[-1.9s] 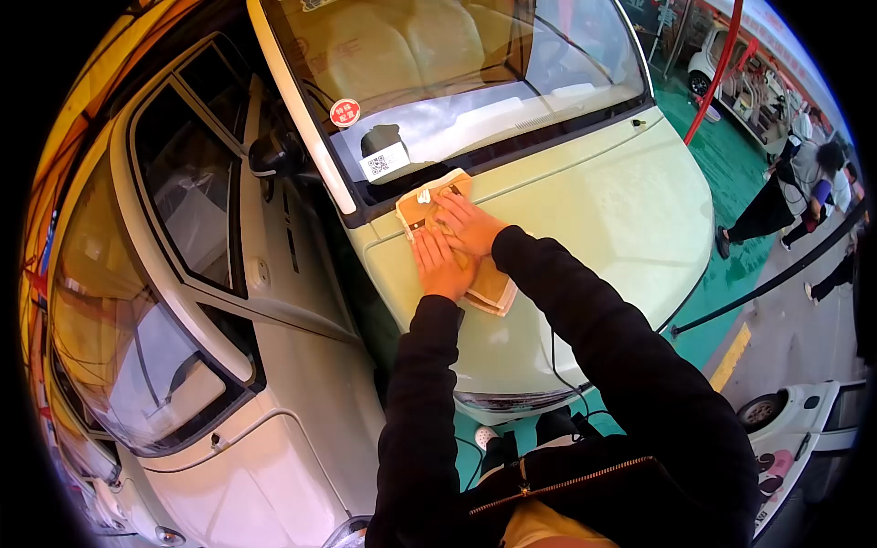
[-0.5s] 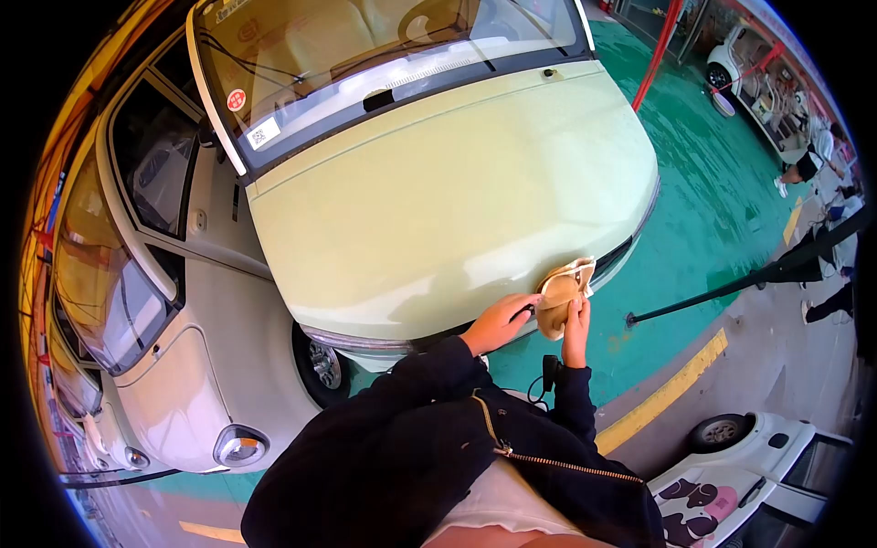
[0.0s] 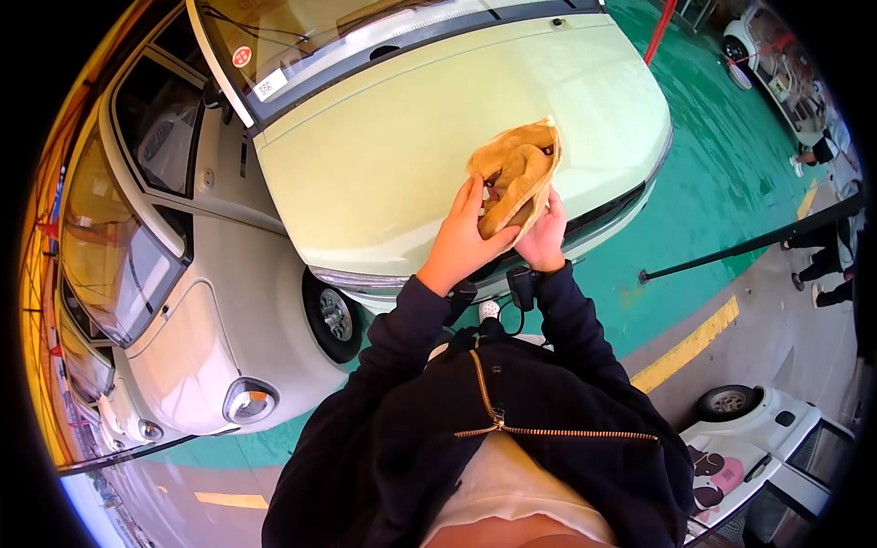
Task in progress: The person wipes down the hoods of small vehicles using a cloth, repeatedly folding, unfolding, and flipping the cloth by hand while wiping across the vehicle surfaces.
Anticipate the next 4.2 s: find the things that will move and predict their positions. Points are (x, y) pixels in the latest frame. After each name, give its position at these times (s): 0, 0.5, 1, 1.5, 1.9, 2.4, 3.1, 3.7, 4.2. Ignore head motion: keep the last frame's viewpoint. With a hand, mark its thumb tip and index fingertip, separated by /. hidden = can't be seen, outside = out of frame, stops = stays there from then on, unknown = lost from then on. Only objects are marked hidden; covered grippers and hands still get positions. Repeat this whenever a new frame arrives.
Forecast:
orange cleaning cloth: (517, 175) (420, 282) (396, 303) (411, 218) (416, 180) (502, 122) (590, 68) (598, 74) (589, 147)
left hand: (513, 221)/(486, 176) (401, 250)/(417, 246) (320, 309)/(329, 315) (333, 243)/(330, 236) (398, 222)/(376, 192) unknown
right hand: (546, 185)/(512, 163) (416, 270)/(414, 248) (474, 279)/(467, 263) (507, 160)/(521, 134) (409, 204)/(401, 179) (500, 138)/(493, 115) (589, 74)/(587, 58) (599, 82)/(606, 68) (585, 159)/(601, 144)

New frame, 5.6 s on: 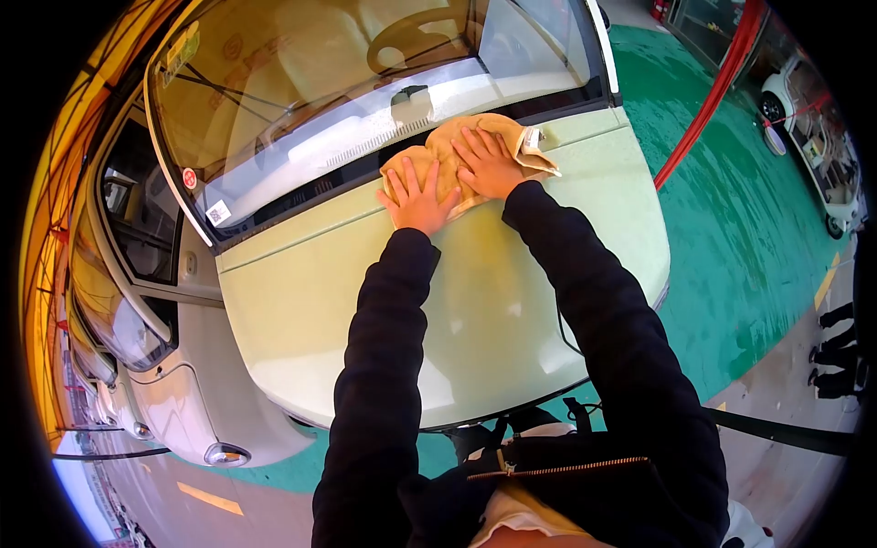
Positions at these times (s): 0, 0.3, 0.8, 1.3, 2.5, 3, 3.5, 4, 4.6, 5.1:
orange cleaning cloth: (459, 162) (459, 158) (515, 273) (527, 336) (534, 426) (526, 336) (528, 337) (524, 364) (555, 415) (552, 353)
left hand: (458, 192)/(432, 161) (457, 187)/(432, 158) (498, 320)/(474, 287) (475, 407)/(468, 383) (351, 412)/(350, 387) (432, 394)/(437, 385) (435, 330)/(422, 317) (440, 388)/(425, 368) (431, 434)/(421, 411) (510, 379)/(484, 352)
right hand: (461, 170)/(453, 140) (460, 169)/(452, 140) (510, 298)/(508, 266) (609, 354)/(615, 326) (721, 304)/(695, 282) (629, 318)/(623, 318) (598, 281)/(599, 274) (596, 326)/(600, 319) (676, 345)/(670, 343) (563, 344)/(582, 307)

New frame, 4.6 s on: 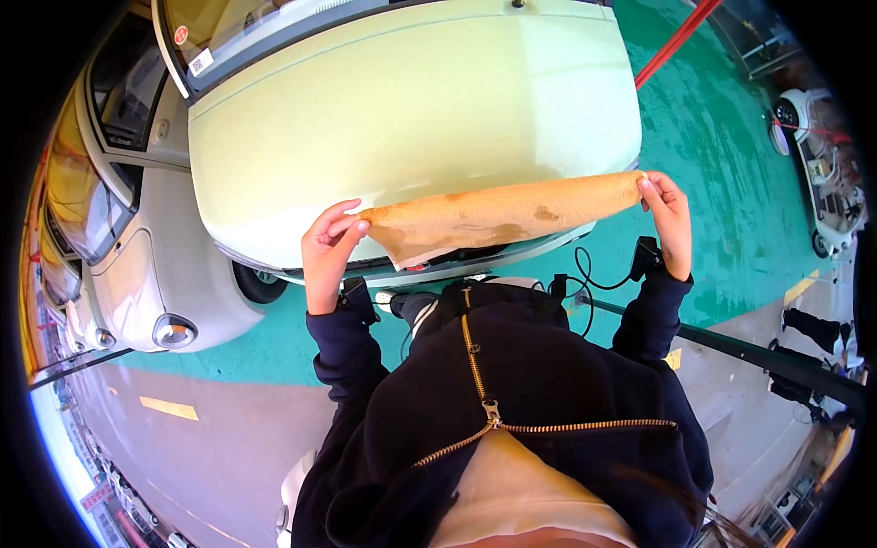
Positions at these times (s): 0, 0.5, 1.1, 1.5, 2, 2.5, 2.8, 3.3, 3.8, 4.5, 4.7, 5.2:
orange cleaning cloth: (500, 215) (505, 179) (539, 103) (569, 44) (572, 48) (572, 140) (532, 192) (446, 260) (436, 284) (415, 297) (399, 270) (331, 234)
left hand: (360, 222)/(355, 197) (458, 200)/(433, 163) (506, 104)/(493, 70) (543, 41)/(524, 17) (547, 50)/(534, 22) (543, 142)/(540, 107) (504, 197)/(510, 159) (419, 259)/(438, 233) (404, 261)/(409, 242) (410, 289)/(422, 277) (393, 248)/(398, 242) (276, 208)/(274, 193)
right hand: (639, 179)/(632, 180) (517, 177)/(541, 143) (534, 100)/(551, 70) (563, 29)/(581, 15) (570, 38)/(585, 26) (582, 130)/(601, 115) (550, 184)/(573, 172) (468, 274)/(483, 261) (448, 301)/(461, 285) (417, 299)/(431, 292) (397, 285)/(404, 271) (358, 263)/(358, 230)

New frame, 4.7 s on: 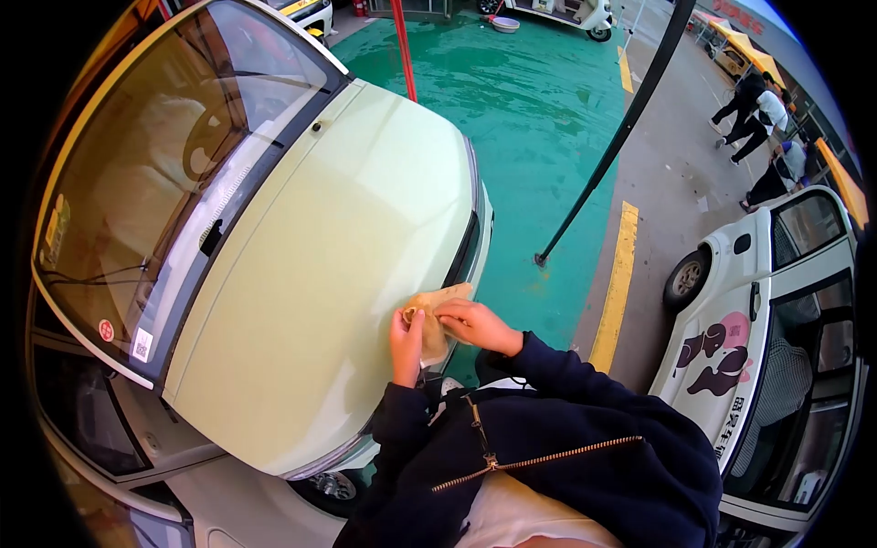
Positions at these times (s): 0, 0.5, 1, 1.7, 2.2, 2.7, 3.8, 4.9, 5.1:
orange cleaning cloth: (434, 318) (367, 359) (350, 322) (294, 298) (267, 288) (364, 392) outside outside outside
left hand: (416, 312)/(414, 308) (310, 383)/(298, 377) (298, 373)/(270, 370) (295, 329)/(265, 327) (280, 328)/(264, 329) (392, 425)/(382, 427) outside outside outside
right hand: (444, 322)/(437, 312) (404, 360)/(381, 335) (373, 292)/(351, 281) (304, 293)/(286, 269) (268, 277)/(257, 265) (350, 392)/(341, 382) outside outside outside

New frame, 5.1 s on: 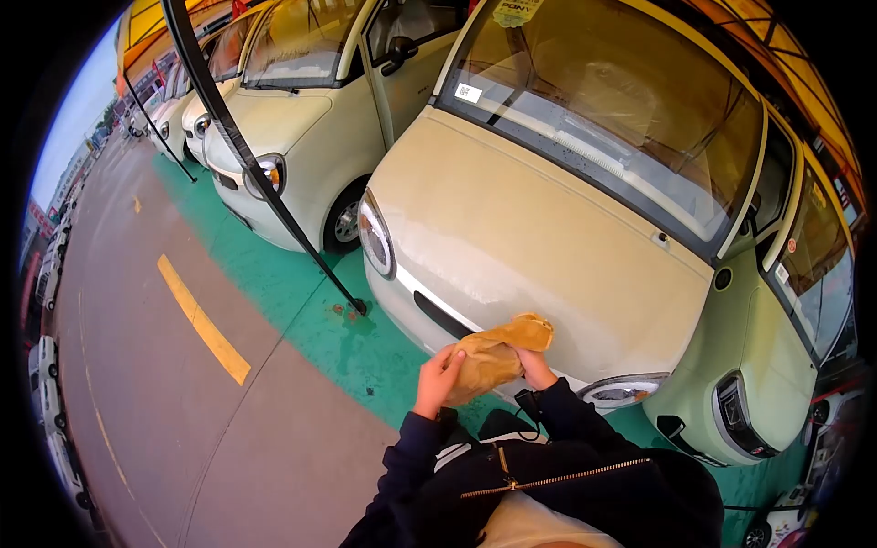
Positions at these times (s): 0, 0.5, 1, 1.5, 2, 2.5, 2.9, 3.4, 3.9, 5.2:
orange cleaning cloth: (493, 359) (505, 274) (490, 241) (440, 234) (401, 232) (431, 161) (451, 138) (430, 157) (391, 244) (525, 174)
left hand: (463, 353)/(464, 346) (480, 244)/(478, 238) (478, 273)/(473, 242) (415, 252)/(429, 230) (368, 241)/(378, 233) (414, 152)/(423, 140) (434, 130)/(440, 118) (414, 154)/(422, 140) (383, 242)/(392, 220) (501, 182)/(521, 169)
right hand: (511, 336)/(509, 327) (543, 256)/(556, 249) (486, 243)/(508, 217) (436, 234)/(462, 222) (387, 241)/(405, 224) (430, 157)/(445, 146) (447, 131)/(461, 121) (429, 147)/(443, 139) (394, 252)/(401, 233) unknown

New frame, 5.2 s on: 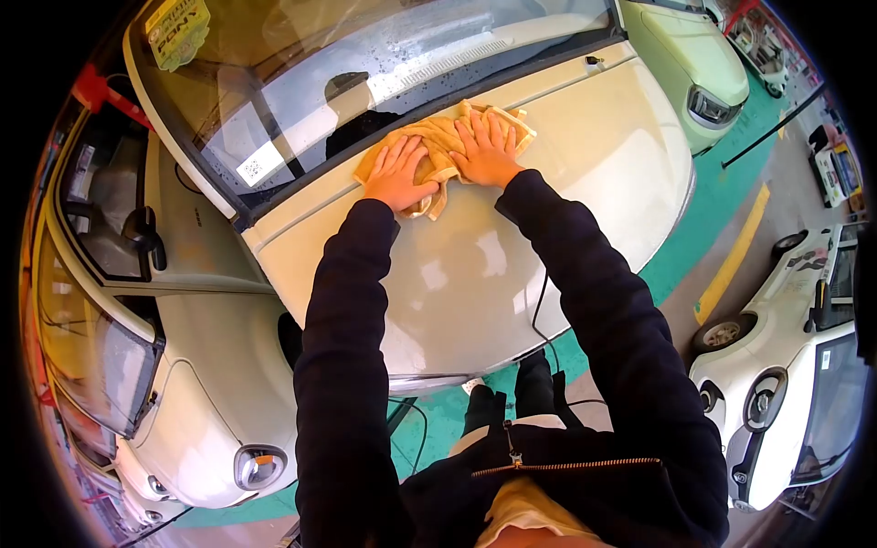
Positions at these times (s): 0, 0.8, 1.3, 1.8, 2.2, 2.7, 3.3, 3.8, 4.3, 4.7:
orange cleaning cloth: (438, 153) (487, 235) (510, 317) (530, 291) (568, 181) (567, 123) (587, 157) (598, 232) (585, 209) (545, 90)
left hand: (434, 192)/(425, 154) (478, 269)/(467, 237) (499, 352)/(502, 324) (520, 321)/(512, 287) (563, 205)/(549, 169) (552, 144)/(547, 107) (579, 185)/(569, 148) (595, 272)/(595, 239) (589, 267)/(570, 241) (532, 118)/(510, 95)

